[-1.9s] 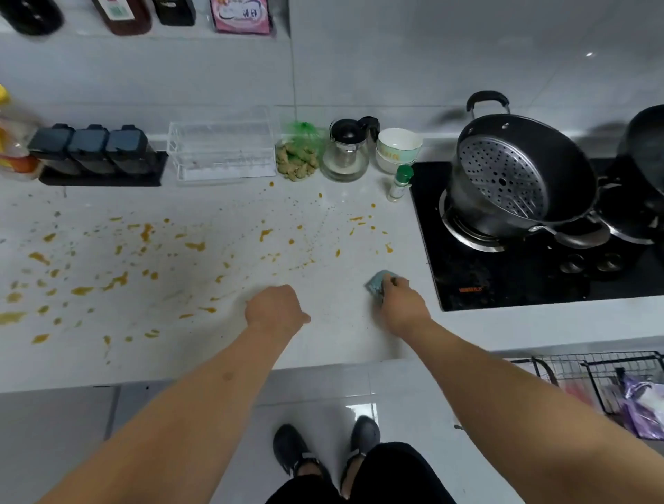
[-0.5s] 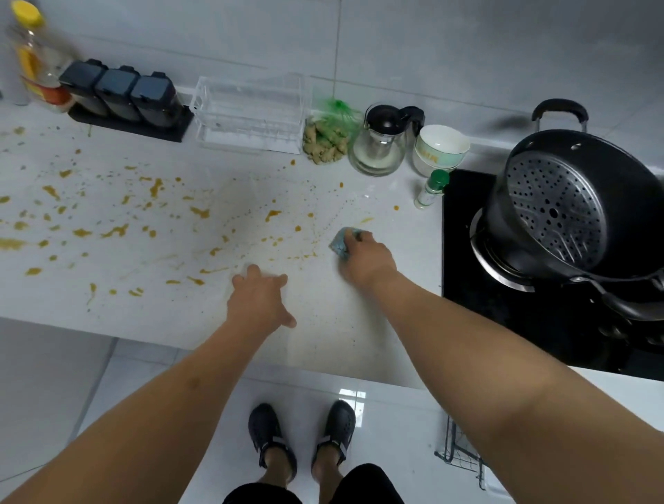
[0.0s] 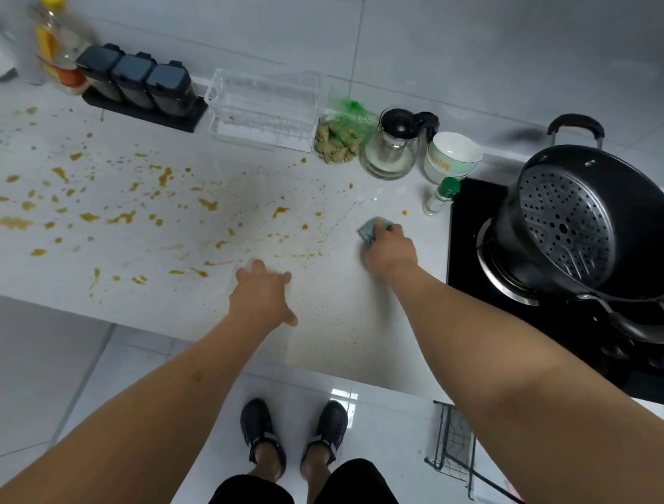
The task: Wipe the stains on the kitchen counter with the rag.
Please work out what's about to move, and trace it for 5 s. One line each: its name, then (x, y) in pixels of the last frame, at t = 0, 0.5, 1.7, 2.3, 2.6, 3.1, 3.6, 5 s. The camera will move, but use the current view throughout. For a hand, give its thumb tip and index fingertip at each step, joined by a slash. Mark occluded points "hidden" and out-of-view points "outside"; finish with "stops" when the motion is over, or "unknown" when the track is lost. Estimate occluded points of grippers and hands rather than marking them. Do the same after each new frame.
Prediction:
blue-green rag: (372, 230) (360, 253) (310, 246) (309, 266) (247, 252) (302, 260) (266, 279) (345, 209)
left hand: (299, 322)/(286, 275) (298, 321)/(287, 273) (235, 340)/(237, 295) (175, 330)/(177, 321) (155, 345)/(175, 321) (155, 339)/(179, 316) (171, 332)/(175, 321) (303, 274)/(282, 271)
right hand: (376, 246)/(380, 226) (367, 270)/(364, 249) (309, 264)/(319, 237) (306, 286)/(316, 263) (253, 270)/(260, 246) (301, 276)/(313, 255) (269, 308)/(270, 271) (347, 223)/(351, 204)

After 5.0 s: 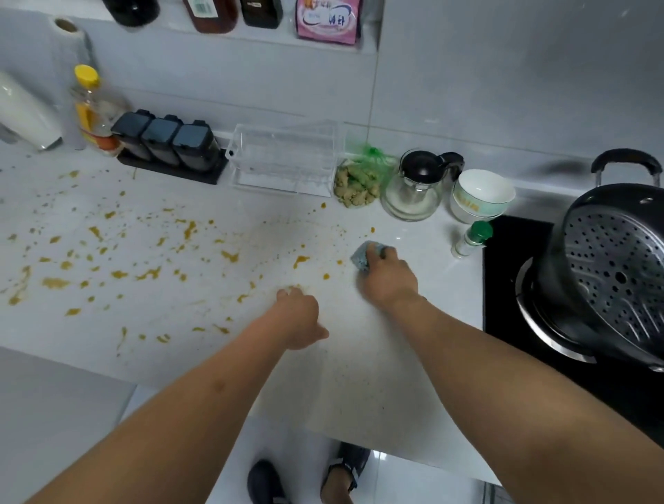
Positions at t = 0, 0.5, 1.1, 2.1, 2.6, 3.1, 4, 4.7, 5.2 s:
blue-green rag: (367, 255) (395, 242) (379, 264) (347, 305) (398, 245) (352, 232) (327, 242) (307, 208) (330, 231)
left hand: (325, 328)/(304, 324) (307, 329)/(303, 319) (297, 327)/(299, 306) (251, 364)/(248, 349) (285, 310)/(292, 297) (280, 309)/(293, 301) (280, 319)/(295, 294) (251, 292)/(249, 276) (283, 321)/(280, 301)
right hand: (370, 270)/(373, 249) (394, 259)/(399, 238) (380, 283)/(378, 257) (347, 330)/(345, 311) (382, 265)/(391, 241) (343, 251)/(346, 228) (329, 263)/(320, 241) (304, 225)/(306, 215) (322, 250)/(323, 236)

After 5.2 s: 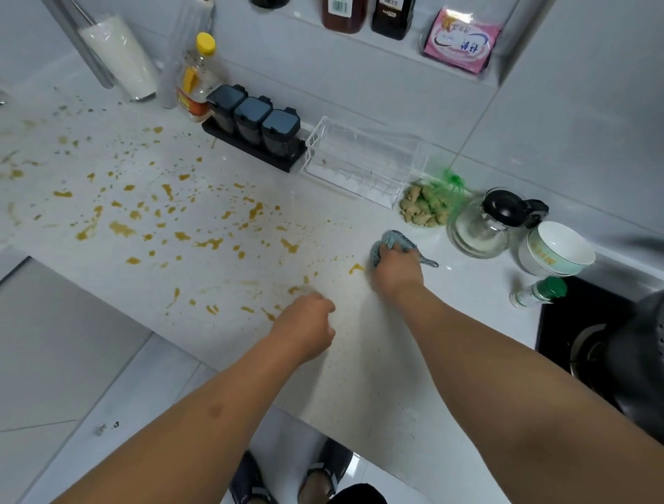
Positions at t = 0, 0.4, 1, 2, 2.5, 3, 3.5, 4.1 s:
blue-green rag: (392, 246) (399, 272) (373, 280) (412, 295) (405, 331) (501, 340) (381, 344) (308, 360)
left hand: (332, 324)/(331, 303) (333, 333)/(324, 318) (317, 328)/(317, 327) (322, 322)/(324, 332) (322, 362)/(325, 310) (314, 363)/(316, 331) (322, 365)/(320, 331) (192, 344)/(181, 330)
right hand: (380, 263)/(382, 249) (397, 296)/(388, 275) (370, 309)/(359, 286) (403, 321)/(396, 294) (399, 352)/(404, 330) (489, 359)/(498, 341) (376, 376)/(380, 341) (299, 390)/(310, 359)

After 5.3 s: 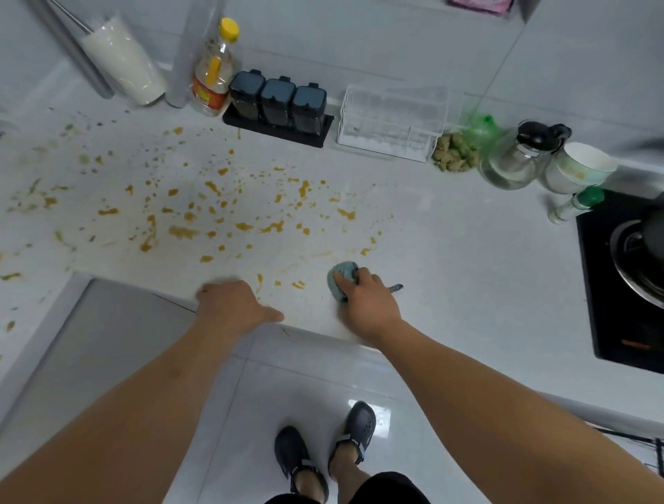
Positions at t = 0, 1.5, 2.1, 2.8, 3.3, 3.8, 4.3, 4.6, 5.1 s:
blue-green rag: (342, 279) (366, 264) (383, 282) (316, 278) (251, 267) (353, 273) (255, 280) (341, 287) (404, 248)
left hand: (288, 316)/(242, 310) (284, 318)/(246, 304) (271, 320)/(234, 311) (213, 300)/(203, 284) (215, 299)/(201, 286) (214, 298)/(202, 287) (212, 301)/(199, 294) (223, 301)/(214, 304) (291, 292)/(270, 257)
right hand: (350, 302)/(339, 276) (374, 285)/(370, 262) (381, 307)/(389, 283) (323, 312)/(321, 276) (250, 288)/(257, 266) (349, 288)/(361, 277) (260, 314)/(265, 275) (338, 325)/(350, 283) (393, 270)/(408, 248)

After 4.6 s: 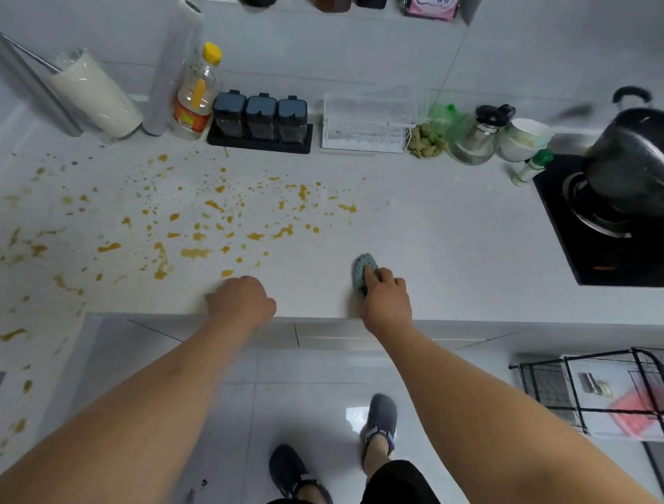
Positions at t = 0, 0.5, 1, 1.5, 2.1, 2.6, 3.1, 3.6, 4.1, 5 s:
blue-green rag: (364, 271) (409, 227) (347, 203) (382, 197) (317, 230) (389, 194) (306, 243) (364, 193) (340, 223) (415, 186)
left hand: (261, 305)/(252, 310) (321, 285)/(291, 258) (316, 283)/(291, 258) (317, 282)/(293, 259) (317, 282)/(292, 262) (315, 284)/(291, 262) (315, 283)/(293, 262) (317, 284)/(293, 262) (315, 285)/(290, 264) (349, 259)/(327, 230)
right hand: (370, 306)/(371, 266) (404, 247)/(411, 227) (350, 220)/(349, 204) (386, 215)/(385, 197) (328, 249)/(320, 227) (391, 213)/(392, 198) (323, 264)/(310, 242) (366, 210)/(367, 198) (352, 238)/(345, 220) (421, 207)/(417, 188)

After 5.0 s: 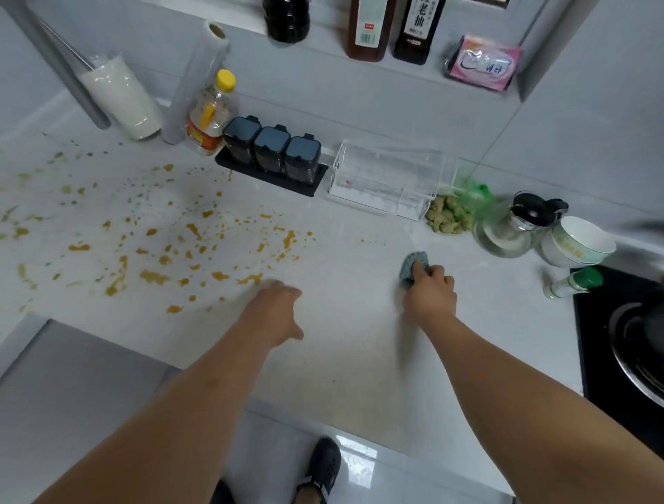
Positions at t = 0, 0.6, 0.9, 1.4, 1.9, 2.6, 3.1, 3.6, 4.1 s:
blue-green rag: (414, 266) (323, 265) (377, 239) (294, 251) (356, 231) (369, 243) (274, 288) (327, 258) (309, 223)
left hand: (302, 335)/(294, 290) (299, 340)/(294, 296) (298, 341)/(295, 296) (300, 340)/(295, 297) (300, 342)/(294, 299) (283, 335)/(269, 298) (239, 339)/(206, 332) (237, 338)/(204, 333) (238, 339)/(209, 329)
right hand: (413, 293)/(416, 268) (332, 287)/(325, 264) (374, 256)/(378, 240) (304, 268)/(297, 249) (354, 247)/(359, 237) (369, 259)/(372, 247) (283, 307)/(277, 288) (349, 249)/(338, 229) (301, 239)/(305, 227)

